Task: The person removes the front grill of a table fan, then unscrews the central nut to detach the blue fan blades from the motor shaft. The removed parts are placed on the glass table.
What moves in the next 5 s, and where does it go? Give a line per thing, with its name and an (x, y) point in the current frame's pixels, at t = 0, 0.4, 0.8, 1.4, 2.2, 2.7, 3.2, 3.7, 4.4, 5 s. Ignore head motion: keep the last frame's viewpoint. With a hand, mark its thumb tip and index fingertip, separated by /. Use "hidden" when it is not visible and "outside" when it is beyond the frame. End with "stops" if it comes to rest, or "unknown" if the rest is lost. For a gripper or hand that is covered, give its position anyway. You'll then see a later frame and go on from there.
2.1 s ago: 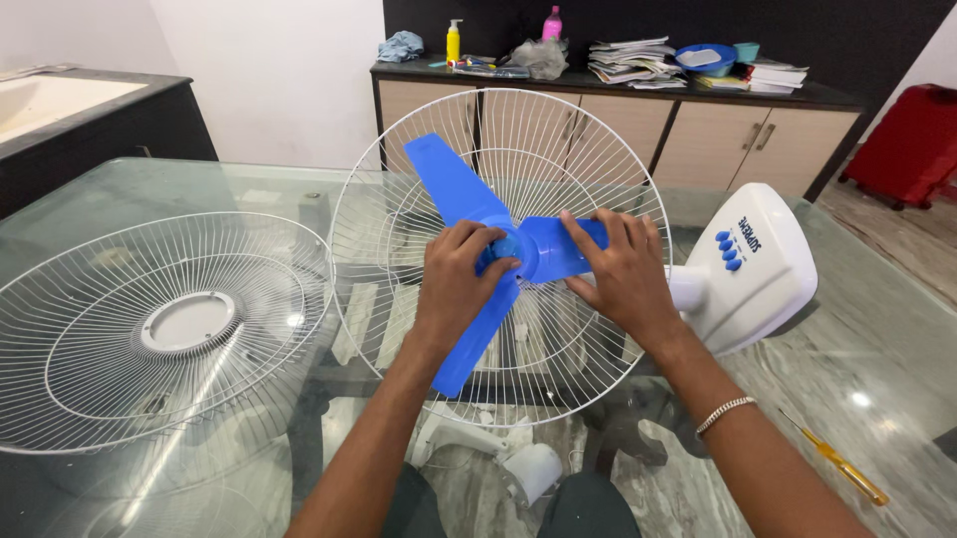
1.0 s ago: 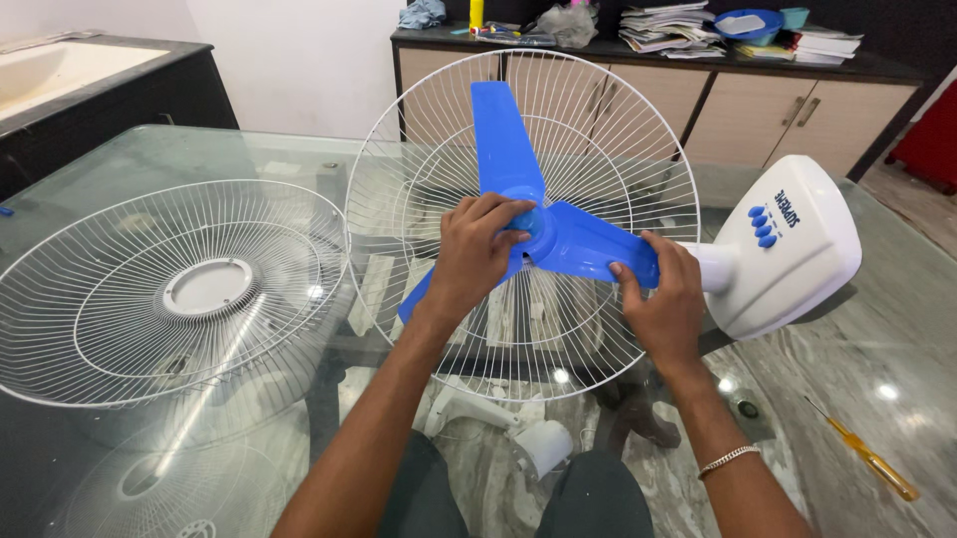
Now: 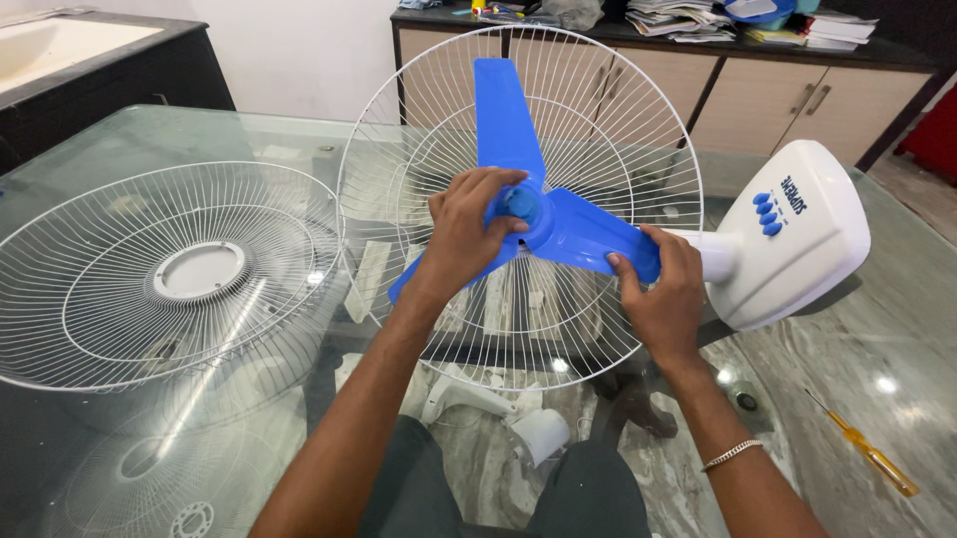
left hand: (523, 230)/(523, 182) (539, 222)/(525, 194) (535, 230)/(523, 183) (508, 230)/(542, 205) (514, 226)/(543, 204) (537, 219)/(519, 185) (513, 224)/(539, 196) (540, 221)/(523, 194) (534, 203)/(503, 174) (529, 224)/(524, 196)
right hand: (613, 258)/(641, 229) (614, 260)/(645, 232) (612, 261)/(643, 235) (612, 261)/(642, 235) (611, 260)/(641, 234) (611, 261)/(641, 234) (611, 261)/(641, 234) (613, 263)/(641, 236) (613, 262)/(642, 235) (621, 231)/(633, 203)

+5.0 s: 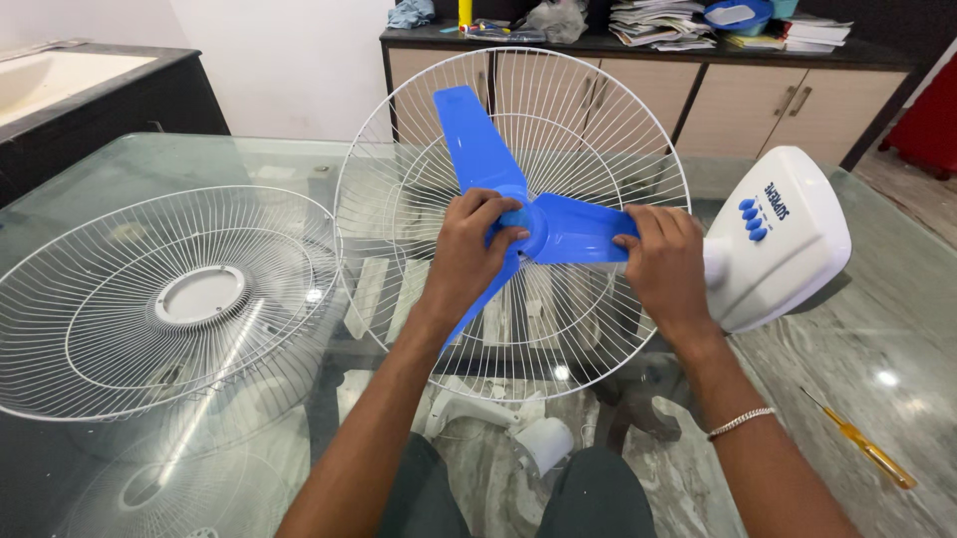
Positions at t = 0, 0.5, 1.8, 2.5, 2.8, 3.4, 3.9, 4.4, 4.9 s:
left hand: (523, 233)/(517, 206) (536, 231)/(492, 199) (528, 227)/(530, 202) (533, 234)/(510, 207) (519, 230)/(532, 197) (530, 224)/(513, 210) (527, 217)/(515, 167) (525, 229)/(535, 205) (533, 226)/(510, 188)
right hand: (613, 236)/(624, 209) (582, 232)/(607, 170) (585, 247)/(626, 200) (583, 259)/(622, 205) stops

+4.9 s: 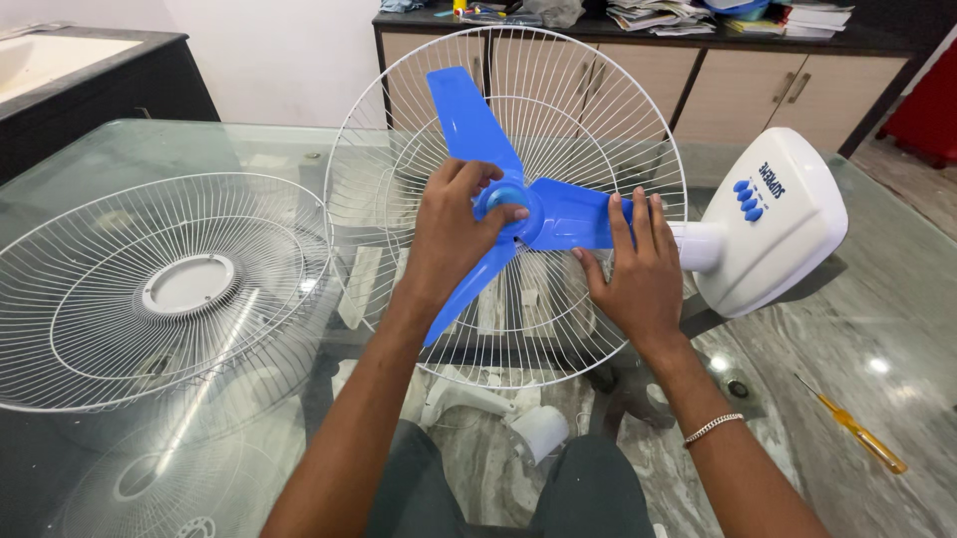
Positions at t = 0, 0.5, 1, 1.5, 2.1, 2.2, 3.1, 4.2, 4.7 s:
left hand: (524, 216)/(500, 177) (510, 221)/(523, 185) (531, 223)/(501, 192) (525, 222)/(501, 183) (499, 231)/(525, 196) (502, 229)/(531, 195) (512, 228)/(533, 195) (531, 216)/(495, 187) (513, 226)/(523, 197)

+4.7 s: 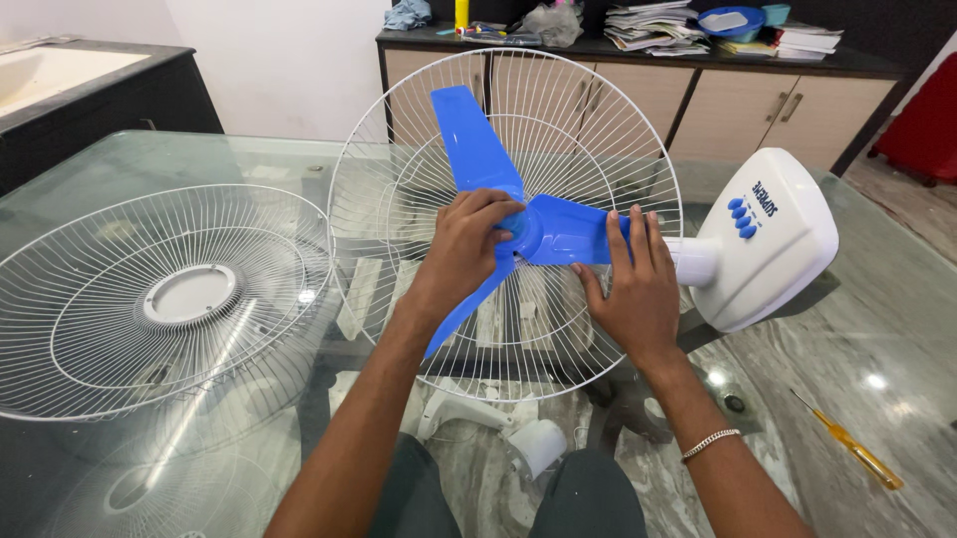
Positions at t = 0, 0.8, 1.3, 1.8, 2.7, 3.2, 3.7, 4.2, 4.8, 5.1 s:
left hand: (511, 239)/(522, 210) (503, 229)/(518, 205) (510, 210)/(484, 185) (507, 225)/(518, 203) (518, 233)/(520, 203) (438, 202)/(399, 153) (446, 203)/(408, 161) stops
right hand: (578, 266)/(616, 214) (576, 265)/(615, 214) (579, 264)/(616, 213) (579, 263)/(615, 210) (554, 243)/(552, 153) (517, 246)/(500, 200) (502, 241)/(529, 216) (505, 242)/(502, 200) (487, 225)/(517, 215) (503, 250)/(502, 201)

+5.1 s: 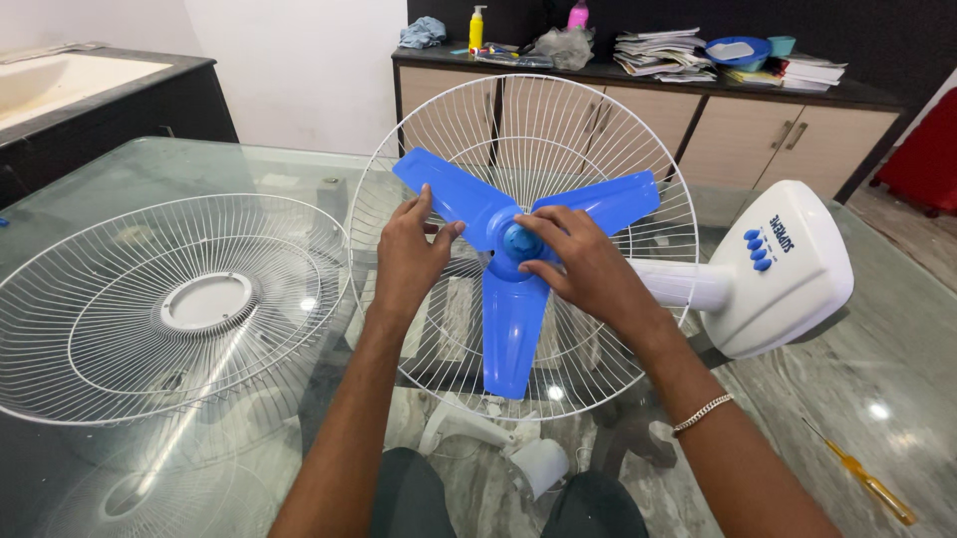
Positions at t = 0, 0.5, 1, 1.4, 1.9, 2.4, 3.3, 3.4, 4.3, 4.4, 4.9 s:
blue three-blade fan propeller: (516, 245) (514, 244) (520, 241) (528, 243) (533, 251) stops
left hand: (463, 225)/(424, 184) (463, 227)/(423, 184) (481, 218)/(444, 173) (551, 259)/(530, 218) (547, 262)/(528, 222) (520, 253)/(550, 234) (535, 259)/(549, 230) (540, 260)/(531, 212) (542, 262)/(541, 216) (548, 258)/(530, 213) (540, 252)/(538, 223)
right hand: (522, 269)/(523, 222) (501, 254)/(536, 237) (571, 220)/(589, 180) (583, 262)/(602, 206) (582, 298)/(615, 227) (584, 299)/(614, 231) stops

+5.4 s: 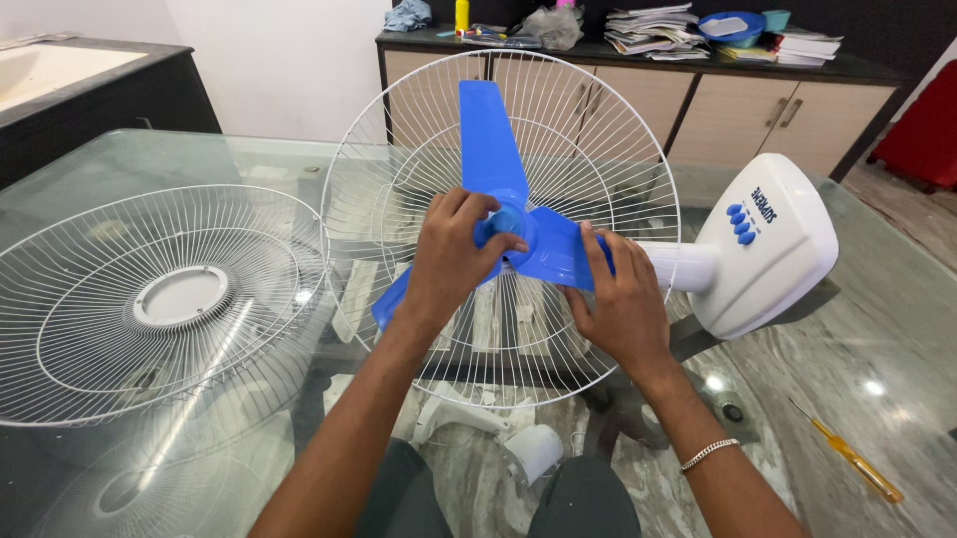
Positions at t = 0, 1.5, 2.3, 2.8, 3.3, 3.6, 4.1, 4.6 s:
left hand: (521, 244)/(497, 212) (500, 246)/(526, 213) (512, 236)/(510, 209) (521, 246)/(501, 217) (511, 245)/(527, 212) (523, 245)/(496, 212) (511, 247)/(519, 213) (514, 241)/(497, 216)
right hand: (564, 284)/(587, 222) (565, 283)/(589, 222) (574, 281)/(593, 214) (591, 249)/(601, 190) (589, 255)/(606, 194) (592, 258)/(608, 197) (593, 259)/(614, 200) (598, 265)/(618, 207)

